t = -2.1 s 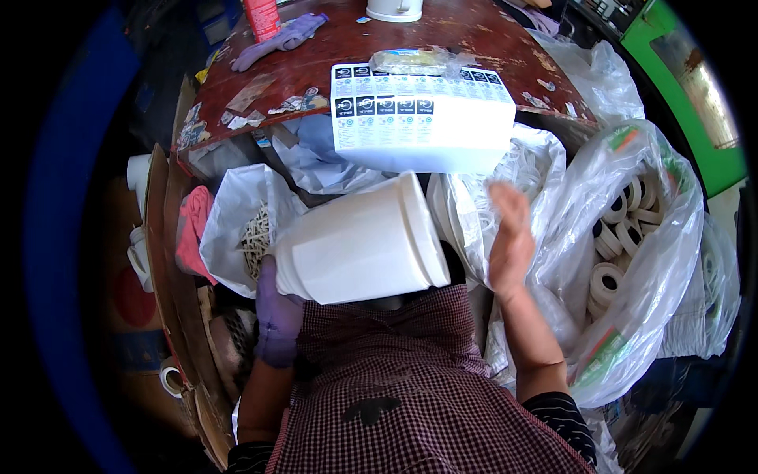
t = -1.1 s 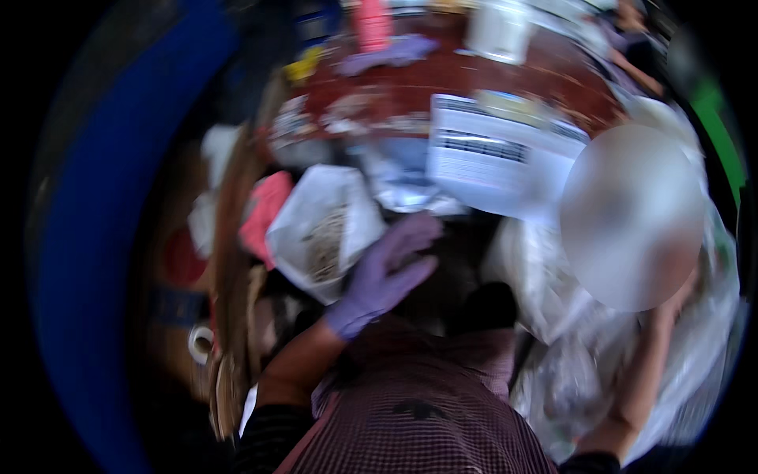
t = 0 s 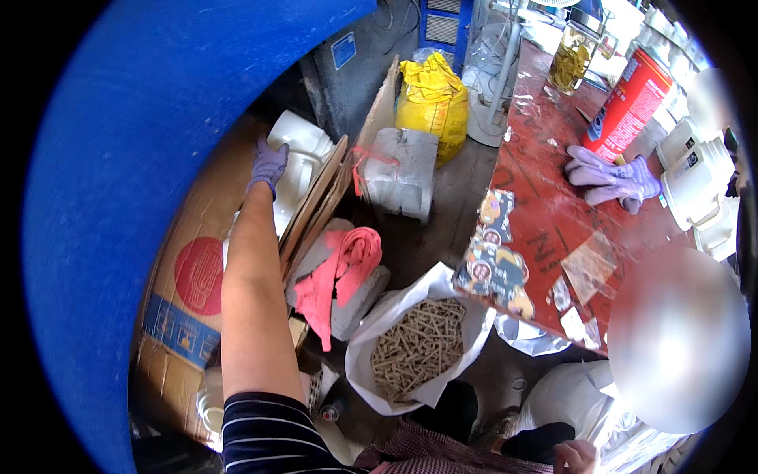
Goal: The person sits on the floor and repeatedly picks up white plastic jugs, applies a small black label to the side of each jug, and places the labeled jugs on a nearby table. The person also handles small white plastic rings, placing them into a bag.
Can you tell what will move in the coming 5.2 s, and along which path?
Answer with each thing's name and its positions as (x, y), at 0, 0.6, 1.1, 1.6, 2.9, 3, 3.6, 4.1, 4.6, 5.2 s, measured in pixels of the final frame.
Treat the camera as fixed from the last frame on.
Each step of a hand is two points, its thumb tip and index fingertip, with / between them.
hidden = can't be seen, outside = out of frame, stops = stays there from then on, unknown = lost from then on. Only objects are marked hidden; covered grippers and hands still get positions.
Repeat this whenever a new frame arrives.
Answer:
white plastic jug: (301, 136) (278, 130) (205, 240) (191, 418) outside outside (450, 453) (505, 473) (498, 464) (488, 462)
small translucent gasket ring: hidden hidden hidden hidden hidden hidden hidden hidden (568, 469) outside
left hand: (288, 145)/(264, 132) (271, 144)/(264, 138) (197, 282)/(189, 267) (214, 449)/(202, 441) outside outside (434, 467)/(440, 426) outside/(510, 458) outside/(509, 445) outside/(524, 457)
right hand: (587, 436)/(590, 423) (521, 451)/(518, 446) (509, 438)/(508, 434) (506, 449)/(505, 443) outside outside outside (630, 410)/(630, 413) outside outside

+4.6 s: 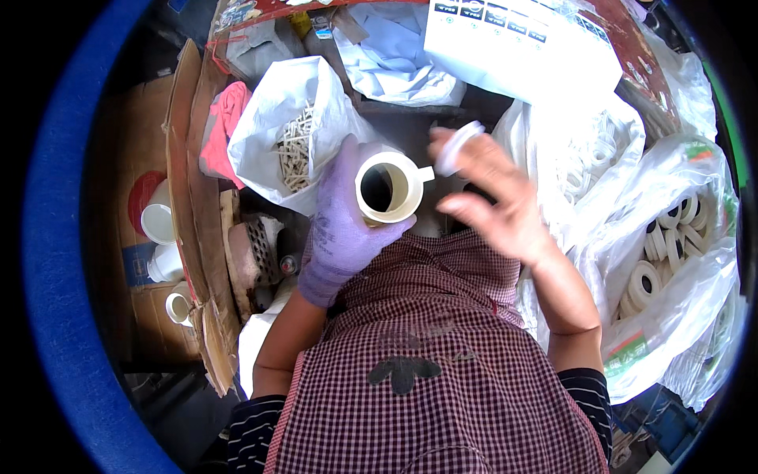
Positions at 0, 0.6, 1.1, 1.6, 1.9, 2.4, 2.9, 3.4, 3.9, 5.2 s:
white plastic jug: (386, 187) (379, 192) (383, 186) (396, 187) (426, 195) (393, 191) (406, 179) (423, 182) (412, 175) (394, 231)
white plastic base ring: hidden hidden hidden hidden (664, 288) (656, 259) (505, 138) (524, 128) (517, 168) (407, 296)
small black and white label: (537, 43) (537, 43) (537, 43) (537, 43) (537, 43) (537, 43) (537, 43) (537, 43) (537, 43) (521, 121)
small translucent gasket ring: (458, 147) (404, 200) (405, 200) (394, 190) hidden hidden hidden hidden hidden hidden
left hand: (411, 217)/(361, 143) (422, 224)/(402, 160) (427, 227)/(411, 171) (422, 221)/(407, 162) (369, 168)/(349, 88) (351, 199)/(348, 170) (371, 219)/(352, 195) (362, 262)/(357, 206) (332, 214)/(314, 154) (377, 153)/(391, 154)
right hand: (449, 194)/(440, 169) (411, 216)/(401, 204) (416, 215)/(403, 203) (410, 225)/(410, 224) (605, 212)/(613, 198) (640, 266)/(656, 251) (493, 199)/(495, 135) (531, 144)/(509, 126) (498, 188)/(477, 176) (526, 138)/(528, 134)

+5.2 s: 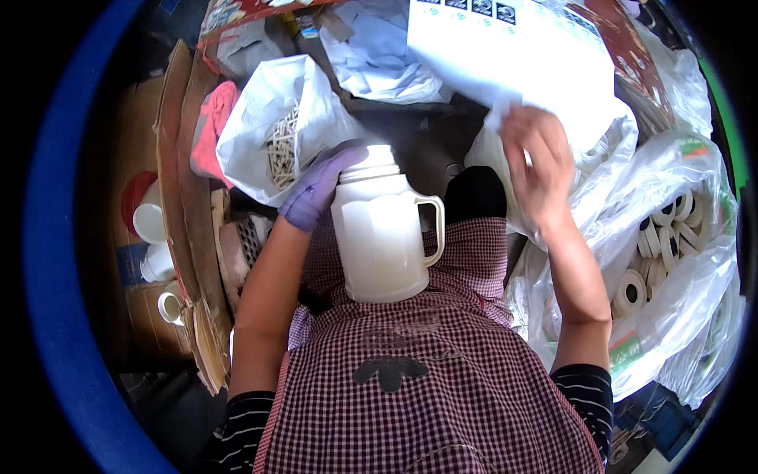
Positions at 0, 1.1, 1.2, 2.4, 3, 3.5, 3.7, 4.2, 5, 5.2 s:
white plastic jug: (379, 228) (392, 226) (392, 226) (393, 227) (395, 236) (436, 207) (541, 174) outside outside outside
white plastic jug: (150, 214) (150, 214) (150, 214) (150, 214) (150, 214) (150, 214) (150, 214) (150, 214) (156, 209) (128, 221)
white plastic base ring: (388, 293) (397, 287) (397, 287) (394, 289) (396, 298) (464, 305) (547, 286) hidden hidden hidden
small black and white label: (502, 114) (405, 239) (405, 239) (400, 246) (398, 251) (418, 260) (502, 228) hidden hidden hidden
left hand: (360, 150)/(376, 151) (394, 145)/(395, 149) (394, 145)/(395, 150) (396, 153)/(392, 151) (389, 157)/(395, 156) (424, 139)/(419, 96) (492, 143)/(474, 44) (333, 184)/(332, 163) (136, 229)/(134, 230) (118, 231)/(107, 221)
right hand: (508, 131)/(510, 126) (411, 241)/(412, 217) (411, 241)/(412, 218) (407, 250)/(403, 224) (393, 229)/(406, 171) (503, 218)/(501, 193) (602, 231)/(596, 213) (636, 0)/(643, 11) outside (419, 41)/(397, 15)

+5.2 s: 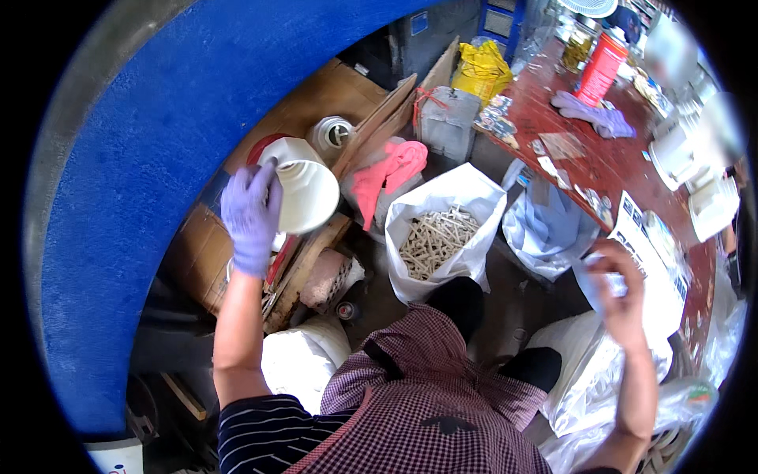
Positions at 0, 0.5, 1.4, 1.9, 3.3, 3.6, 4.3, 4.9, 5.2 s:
white plastic jug: (297, 186) (543, 337) (479, 395) (458, 247) (501, 338) (496, 336) (498, 341) (508, 331) (488, 362)
left hand: (275, 179)/(275, 162) (443, 261)/(445, 239) (433, 410)/(504, 328) (440, 264)/(436, 182) (495, 371)/(508, 320) (494, 374)/(510, 326) (494, 375)/(506, 332) (492, 290)/(501, 243) (471, 316)/(478, 313)
right hand: (601, 276)/(603, 249) (546, 362)/(564, 341) (436, 400)/(457, 397) (574, 364)/(579, 352) (497, 362)/(497, 348) (499, 362)/(503, 353) (497, 360)/(497, 349) (595, 410)/(606, 401) outside

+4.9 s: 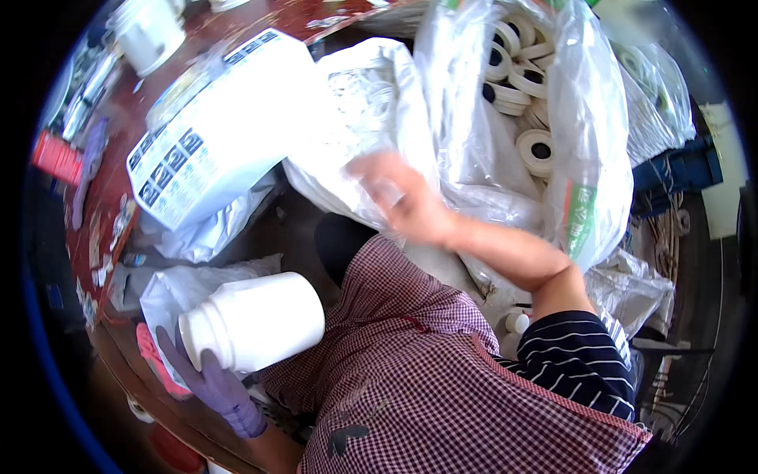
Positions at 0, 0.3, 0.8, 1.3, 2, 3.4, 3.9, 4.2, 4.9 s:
white plastic jug: (255, 322) (307, 321) (286, 315) (255, 322) (284, 339) (323, 334) (303, 323) (306, 319) (311, 318)
white plastic base ring: (538, 152) (536, 145) (310, 198) (233, 294) (277, 329) hidden (349, 351) (348, 356) (356, 357)
small black and white label: (194, 147) (194, 147) (194, 147) (194, 147) (194, 147) (194, 147) (201, 144) (186, 148) (293, 310)
left hand: (208, 347)/(172, 328) (257, 338)/(261, 322) (296, 355)/(265, 344) (263, 362)/(248, 347) (270, 351)/(260, 327) (322, 388)/(276, 318) (244, 308)/(249, 306) (244, 298)/(247, 291) (248, 278)/(252, 294)
right hand: (378, 192)/(361, 182) (531, 159)/(531, 149) (348, 185)/(334, 163) (295, 308)/(263, 263) (338, 366)/(313, 379) (283, 300)/(287, 298) (209, 125)/(204, 118) (209, 142)/(201, 138) (311, 306)/(281, 277)

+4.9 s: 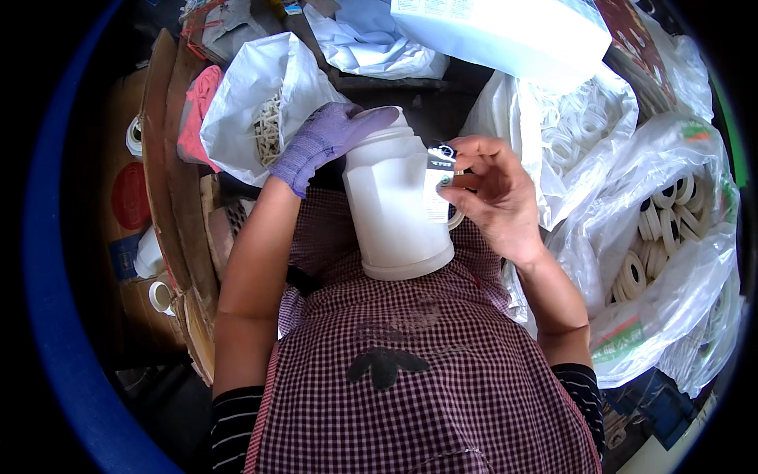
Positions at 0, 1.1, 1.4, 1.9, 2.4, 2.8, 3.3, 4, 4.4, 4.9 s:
white plastic jug: (396, 199) (403, 202) (403, 202) (403, 202) (406, 206) (403, 208) (407, 210) (451, 151) (483, 163) hidden
white plastic base ring: (409, 268) (410, 267) (409, 268) (406, 270) (409, 274) (406, 274) (411, 279) (447, 241) (484, 267) (638, 4)
small black and white label: (439, 181) (421, 212) (418, 214) (418, 218) (418, 219) (413, 221) (412, 232) (422, 168) (458, 204) hidden
left hand: (389, 115)/(363, 131) (406, 121)/(373, 130) (405, 122)/(373, 129) (405, 123)/(372, 130) (408, 128)/(379, 133) (411, 131)/(374, 134) (417, 138)/(378, 137) (458, 141)/(396, 65) (457, 256)/(428, 111) (382, 187)/(363, 135)
right hand: (445, 194)/(455, 147) (428, 223)/(428, 186) (427, 224)/(424, 189) (424, 232)/(427, 197) (413, 213)/(433, 168) (419, 257)/(433, 171) (467, 132)/(475, 112) (535, 140)/(522, 176) (570, 162)/(554, 192) unknown

